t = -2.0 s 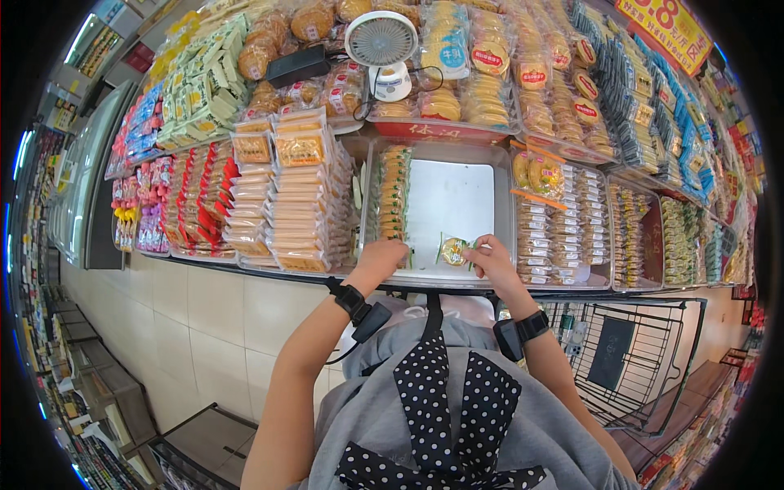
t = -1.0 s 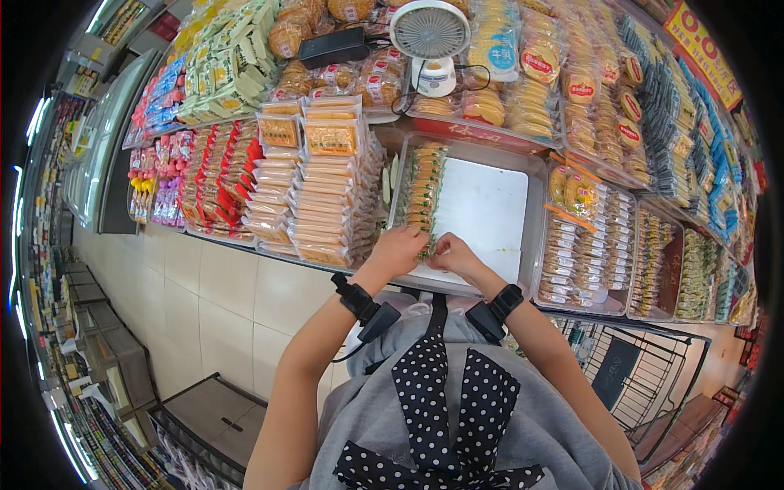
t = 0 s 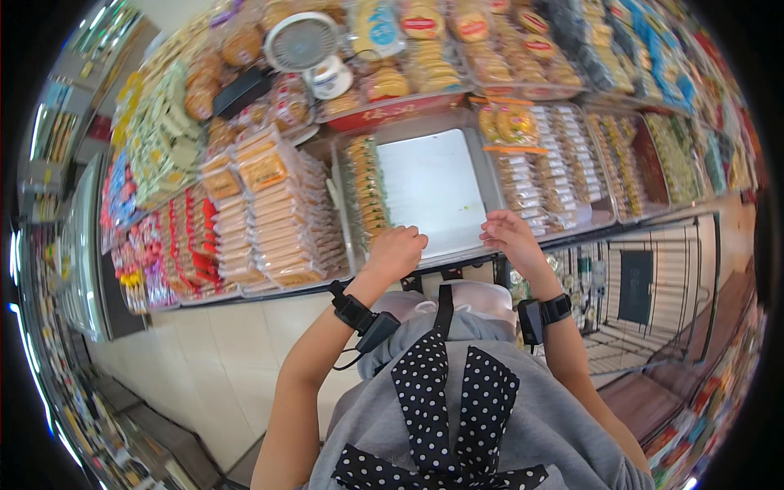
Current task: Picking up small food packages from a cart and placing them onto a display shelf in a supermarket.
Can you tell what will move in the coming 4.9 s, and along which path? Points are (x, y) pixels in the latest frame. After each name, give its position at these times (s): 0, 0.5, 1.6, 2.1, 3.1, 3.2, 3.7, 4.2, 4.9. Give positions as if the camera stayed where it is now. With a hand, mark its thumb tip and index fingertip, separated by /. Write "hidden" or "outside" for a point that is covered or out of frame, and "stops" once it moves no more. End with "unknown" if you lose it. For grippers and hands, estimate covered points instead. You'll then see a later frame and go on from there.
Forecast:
small green-wrapped pastry packet: hidden hidden (512, 275) (510, 270) (507, 264) (495, 258) (410, 253) (392, 252) (384, 252)
left hand: (415, 248)/(416, 248) (506, 274)/(508, 275) (497, 288)/(504, 271) (501, 285)/(503, 268) (500, 262)/(503, 249) (487, 259)/(489, 243) (397, 256)/(394, 247) (381, 259)/(373, 257) (379, 254)/(373, 246)
right hand: (492, 227)/(489, 217) (557, 298)/(557, 293) (511, 289)/(516, 277) (505, 288)/(509, 281) (521, 274)/(522, 277) (511, 265)/(512, 267) (434, 251)/(433, 248) (416, 254)/(413, 249) (420, 246)/(416, 238)

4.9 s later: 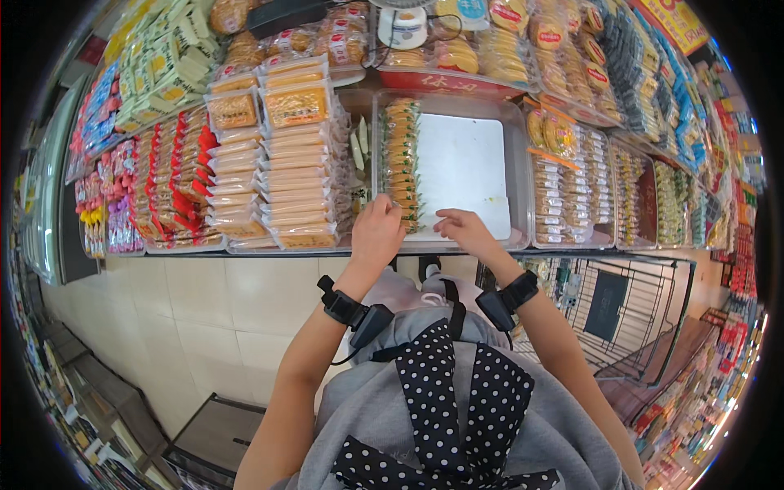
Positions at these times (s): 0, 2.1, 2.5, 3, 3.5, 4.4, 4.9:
small green-wrapped pastry packet: hidden (498, 306) (496, 303) (528, 303) (509, 277) (414, 232) (412, 228)
left hand: (401, 227)/(397, 217) (501, 307)/(495, 302) (494, 302)/(491, 301) (499, 294)/(498, 292) (498, 276)/(502, 262) (407, 233)/(409, 224) (404, 231)/(404, 228)
right hand: (443, 226)/(437, 217) (508, 308)/(504, 302) (499, 305)/(496, 303) (531, 312)/(533, 304) (526, 274)/(527, 264) (424, 242)/(422, 224) (426, 229)/(434, 212)

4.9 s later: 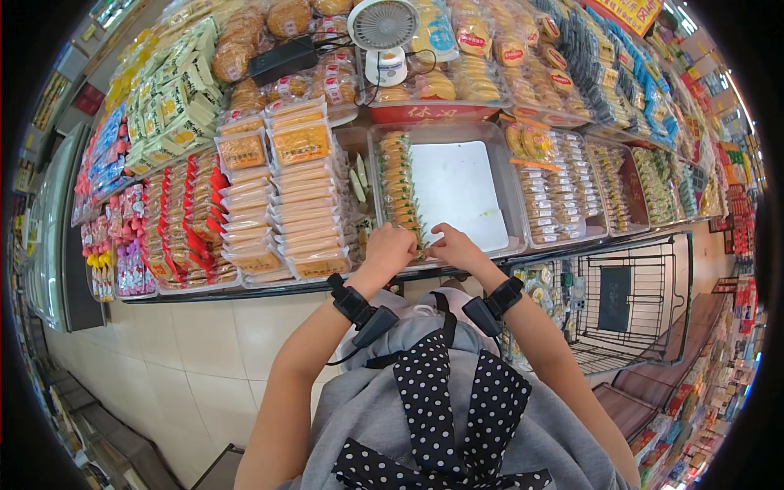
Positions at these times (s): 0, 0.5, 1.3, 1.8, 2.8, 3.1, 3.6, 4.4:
small green-wrapped pastry packet: hidden hidden hidden hidden (530, 336) (524, 337) (535, 338) (501, 248)
left hand: (410, 254)/(409, 252) (402, 248)/(402, 248) (445, 257)/(441, 253) (519, 308)/(515, 304) (501, 334)/(498, 331) (498, 333)/(494, 331) (506, 321)/(502, 320) (491, 258)/(490, 250)
right hand: (430, 251)/(434, 235) (417, 252)/(425, 242) (508, 237)/(505, 227) (549, 329)/(547, 324) (525, 338)/(521, 340) (517, 336)/(518, 338) (527, 342)/(527, 338) (510, 258)/(510, 240)

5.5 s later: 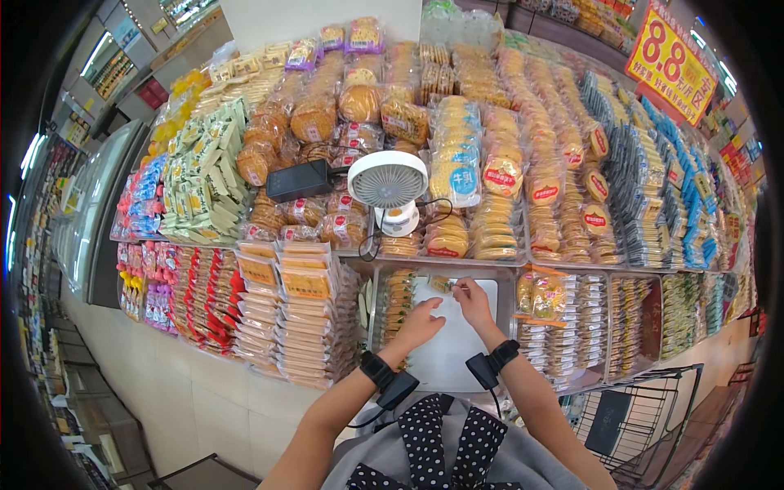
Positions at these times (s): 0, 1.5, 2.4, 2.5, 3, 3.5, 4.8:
small green-wrapped pastry packet: hidden hidden hidden hidden (512, 420) (510, 428) (458, 349)
left hand: (443, 319)/(439, 301) (496, 399)/(499, 391) (485, 429)/(487, 424) (484, 428)/(487, 421) (477, 430)/(479, 424) (499, 428)/(507, 407) (448, 348)/(455, 345)
right hand: (454, 289)/(457, 287) (538, 378)/(536, 371) (502, 448)/(508, 441) (502, 443)/(509, 437) (505, 422)/(517, 419) (501, 436)/(505, 427) (476, 335)/(475, 334)

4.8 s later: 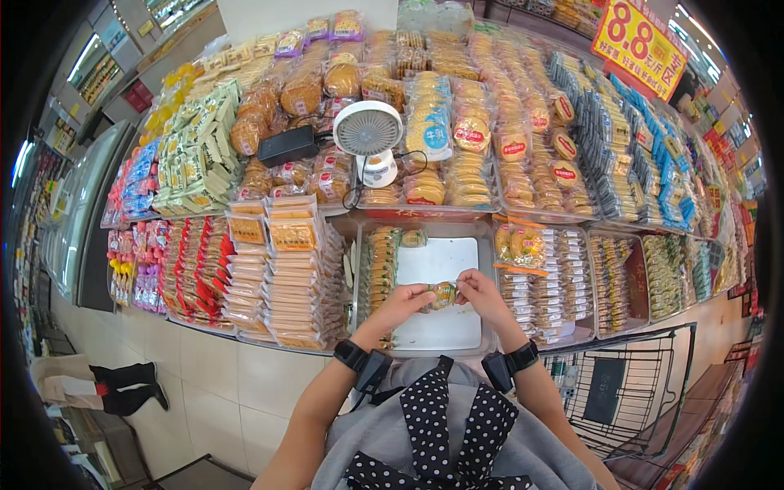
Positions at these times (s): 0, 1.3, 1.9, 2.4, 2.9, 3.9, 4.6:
small green-wrapped pastry packet: (442, 294) (413, 241) stops
small green-wrapped pastry packet: hidden hidden hidden hidden hidden (484, 418) (510, 386)
left hand: (432, 296)/(439, 296) (426, 269)/(413, 258) (433, 281)/(426, 271) (479, 344)/(480, 341) (496, 390)/(493, 388) (474, 402)/(471, 397) (502, 380)/(497, 376)
right hand: (459, 284)/(458, 284) (431, 251)/(432, 243) (465, 272)/(463, 264) (535, 326)/(533, 321) (536, 402)/(535, 397) (473, 420)/(482, 421) (518, 380)/(513, 385)

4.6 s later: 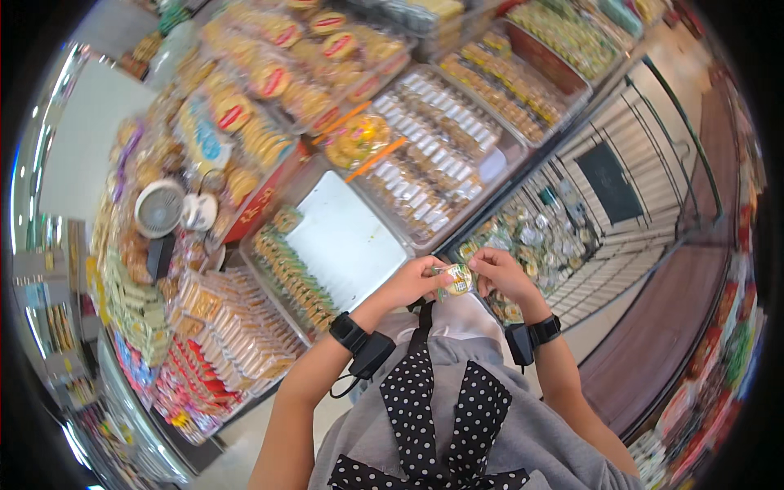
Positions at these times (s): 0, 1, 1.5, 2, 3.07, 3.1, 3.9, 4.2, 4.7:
small green-wrapped pastry packet: (457, 279) (302, 247) (289, 228) stops
left hand: (451, 276)/(450, 272) (313, 255)/(317, 249) (319, 248)/(322, 240) (325, 240)/(323, 232) (362, 262)/(368, 253) (366, 263)/(372, 255) (445, 289)/(447, 283) (455, 291)/(457, 289) (461, 299)/(459, 298)
right hand: (472, 262)/(474, 269) (325, 226)/(327, 224) (314, 220)/(315, 216) (317, 214)/(318, 211) (358, 247)/(354, 242) (363, 248)/(358, 244) (488, 256)/(485, 250) (514, 275)/(515, 265) (493, 299)/(493, 282)

